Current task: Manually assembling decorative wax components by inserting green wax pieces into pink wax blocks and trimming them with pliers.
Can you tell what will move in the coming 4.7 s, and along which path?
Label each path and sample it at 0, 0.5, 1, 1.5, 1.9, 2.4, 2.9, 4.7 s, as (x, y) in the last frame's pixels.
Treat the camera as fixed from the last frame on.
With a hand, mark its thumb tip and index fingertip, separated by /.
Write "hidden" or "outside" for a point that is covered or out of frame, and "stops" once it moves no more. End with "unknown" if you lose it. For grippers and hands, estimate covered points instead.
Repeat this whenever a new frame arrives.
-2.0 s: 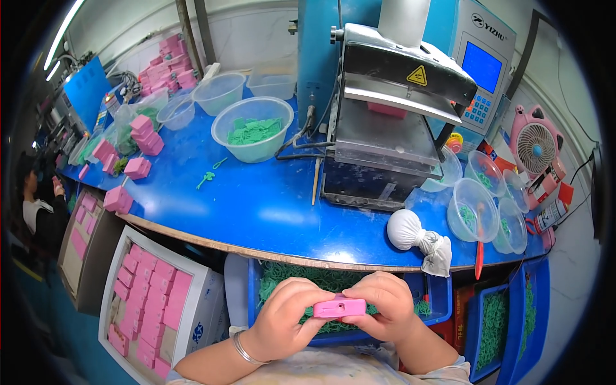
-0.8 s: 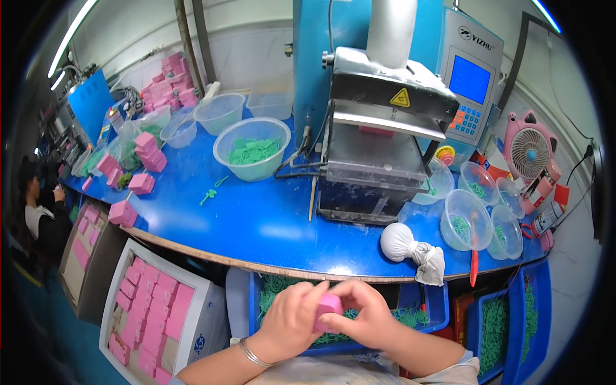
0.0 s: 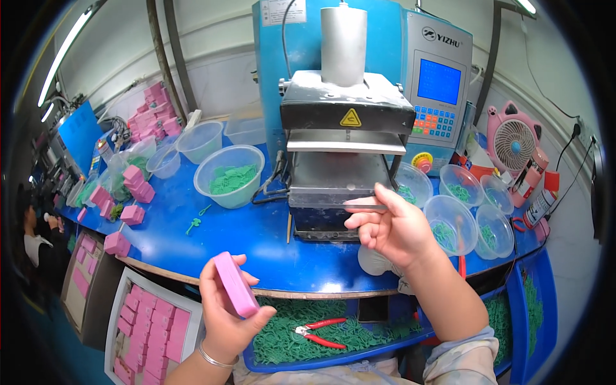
pink rectangular mold block: (236, 285) (272, 302) (294, 314) (313, 324) (318, 295) (345, 165) hidden hidden
pink rectangular mold block: (337, 200) (336, 237) (243, 252) (237, 253) (237, 253) (254, 267) (215, 289) hidden
clear plastic plate: (340, 185) (330, 283) (307, 322) (326, 333) (317, 332) (342, 208) (330, 193) (340, 188)
left hand: (278, 312)/(222, 251) (303, 323)/(252, 261) (254, 273)/(233, 232) (318, 351)/(313, 329) (267, 283)/(236, 249) (261, 283)/(245, 244) (220, 305)/(195, 270) (167, 383)/(151, 368)
right hand: (381, 186)/(349, 203) (375, 329)/(337, 289) (341, 356)/(316, 331) (332, 367)/(312, 358) (355, 364)/(323, 339) (391, 225)/(358, 204) (391, 194)/(372, 203) (365, 292)/(362, 291)

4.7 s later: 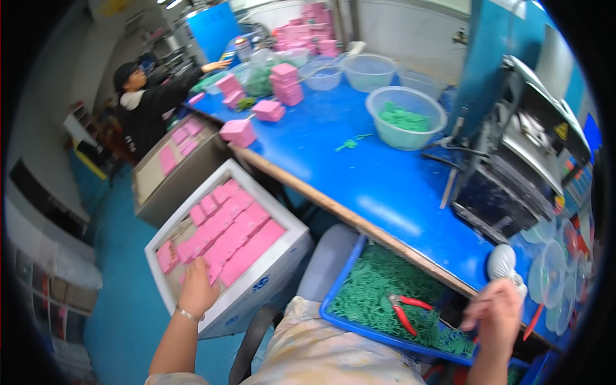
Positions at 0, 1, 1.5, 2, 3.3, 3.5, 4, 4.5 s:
pink rectangular mold block with square yellow cavity: hidden (421, 301) (434, 292) (411, 289) (437, 220) stops
square green wax lattice piece: hidden hidden (418, 288) (408, 274) (448, 287) (435, 293) (429, 294) (433, 288)
left hand: (220, 284)/(213, 263) (401, 338)/(429, 279) (407, 301)/(416, 259) (394, 244)/(424, 254) (446, 322)/(461, 277) (442, 316)/(456, 287) (436, 310)/(450, 287) (437, 302)/(447, 284)
right hand: (496, 295)/(491, 293) (412, 310)/(406, 306) (462, 298)/(437, 277) (409, 317)/(436, 295) (456, 306)/(465, 302) (441, 309)/(450, 306) (433, 310)/(441, 307) (434, 306)/(437, 302)

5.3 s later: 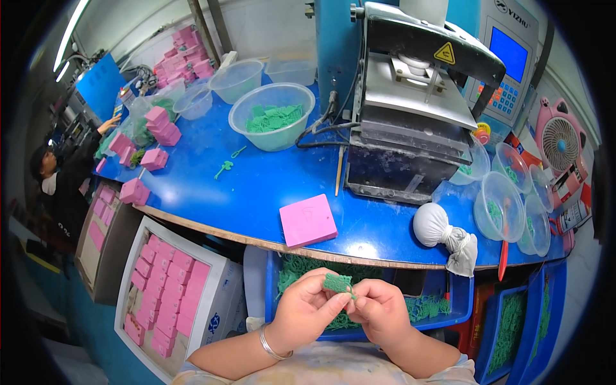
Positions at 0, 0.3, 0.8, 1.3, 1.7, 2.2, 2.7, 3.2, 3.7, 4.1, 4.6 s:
pink rectangular mold block with square yellow cavity: (308, 221) (308, 221) (308, 221) (286, 260) (296, 282) (298, 287) (309, 301) (358, 310) (357, 299) (359, 290) (307, 284)
white cloth powder pouch: (443, 235) (443, 235) (443, 235) (443, 235) (437, 242) (394, 299) (448, 217) (453, 226) stops
square green wax lattice piece: (338, 283) (339, 300) hidden hidden hidden hidden hidden hidden hidden hidden hidden
left hand: (344, 298)/(346, 286) (334, 291)/(340, 284) (317, 221)/(297, 171) (221, 244)/(291, 229) (237, 248)/(314, 259) (249, 262)/(320, 259) (252, 299)/(332, 272) (324, 317)/(355, 282) (349, 306)/(345, 286) (347, 314)/(352, 277) (318, 325)/(329, 262)
right hand: (353, 300)/(349, 305) (339, 303)/(343, 313) (343, 298)/(336, 293) (321, 330)/(318, 307) (446, 261)/(447, 237) (382, 317)/(378, 303) (421, 271)/(439, 234) (366, 317)/(364, 293) (358, 309)/(366, 284) (353, 308)/(357, 278) (466, 148)/(427, 165)

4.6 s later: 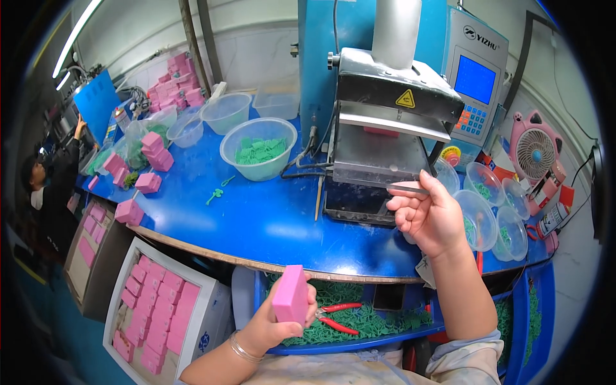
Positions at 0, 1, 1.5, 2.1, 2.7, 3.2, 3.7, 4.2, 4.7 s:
pink rectangular mold block: (381, 131) (375, 231) (262, 223) (251, 221) (253, 224) (291, 249) (288, 253) (307, 252) (306, 252)
pink rectangular mold block with square yellow cavity: (291, 295) (254, 261) (292, 280) (337, 298) (368, 244) (392, 147) (382, 133) hidden hidden
clear plastic plate: (380, 164) (364, 265) (326, 307) (346, 313) (359, 288) (384, 192) (377, 161) (373, 175) (375, 174)
left hand: (301, 330)/(309, 277) (297, 297)/(256, 232) (271, 244)/(257, 202) (328, 316)/(339, 310) (268, 238)/(241, 209) (288, 265)/(286, 228) (286, 267)/(287, 231) (298, 272)/(300, 226) (300, 278)/(291, 219)
right hand: (428, 172)/(393, 189) (410, 300)/(368, 282) (357, 337)/(334, 309) (346, 342)/(328, 333) (398, 327)/(363, 296) (429, 210)/(396, 189) (428, 170)/(408, 203) (418, 172)/(404, 202) (417, 168)/(406, 202)

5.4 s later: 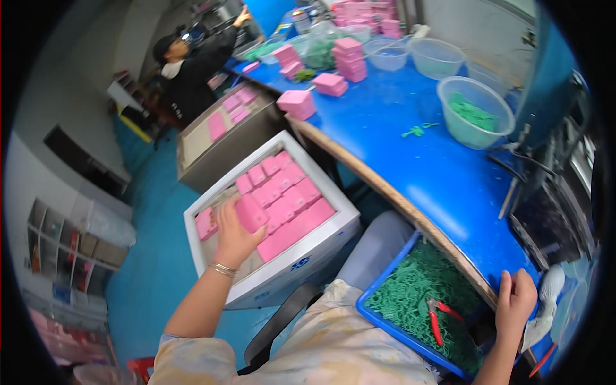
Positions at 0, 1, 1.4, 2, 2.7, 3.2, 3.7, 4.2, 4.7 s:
pink mold block with round hole: hidden hidden (296, 209) (370, 223) (467, 308) (477, 282) (477, 320) (455, 349) (448, 313)
small pink plug with yellow tip: hidden hidden hidden hidden (469, 319) (501, 325) (524, 293) stops
left hand: (265, 230)/(242, 203) (308, 205)/(296, 186) (313, 207)/(298, 185) (365, 236)/(361, 202) (460, 334)/(480, 303) (460, 292)/(478, 265) (457, 331)/(492, 302) (440, 362)/(471, 310) (451, 256)/(468, 290)
right hand: (506, 275)/(513, 290) (503, 278)/(509, 292) (503, 278)/(509, 291) (498, 283)/(505, 292) (473, 321)/(447, 334) (509, 318)/(479, 347) (477, 321)/(476, 313) (459, 347)/(462, 326) (439, 337)/(459, 318)

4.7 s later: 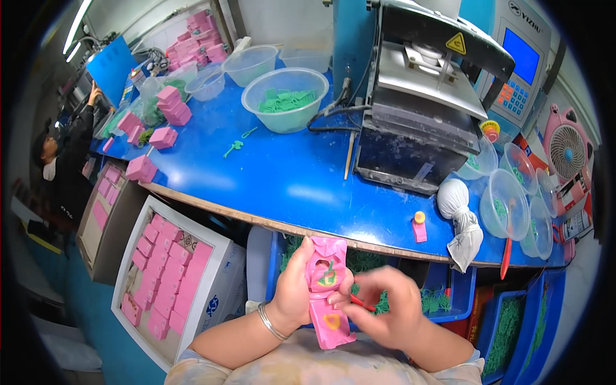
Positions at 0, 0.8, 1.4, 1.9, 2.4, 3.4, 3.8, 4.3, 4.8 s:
pink mold block with round hole: (328, 291) (338, 295) (344, 276) (337, 289) (341, 292) (336, 200) stops
green wax ring with stem: (328, 276) (339, 292) (337, 292) (335, 291) (342, 296) (395, 263) (368, 279) (365, 289) (365, 309)
left hand: (306, 239)/(344, 259) (313, 246)/(360, 270) (359, 301)/(350, 272) (320, 269)/(345, 255) (323, 277)/(350, 259) (336, 229)/(321, 194) (363, 287)/(376, 274) (354, 292)/(365, 299) (362, 311)/(367, 319)
right hand: (339, 314)/(346, 289) (364, 285)/(362, 285) (347, 300)/(355, 293) (350, 305)/(346, 279) (356, 307)/(353, 291) (399, 271)/(395, 277) (364, 293)/(374, 287) (378, 302)/(380, 286) (394, 272)/(405, 273)

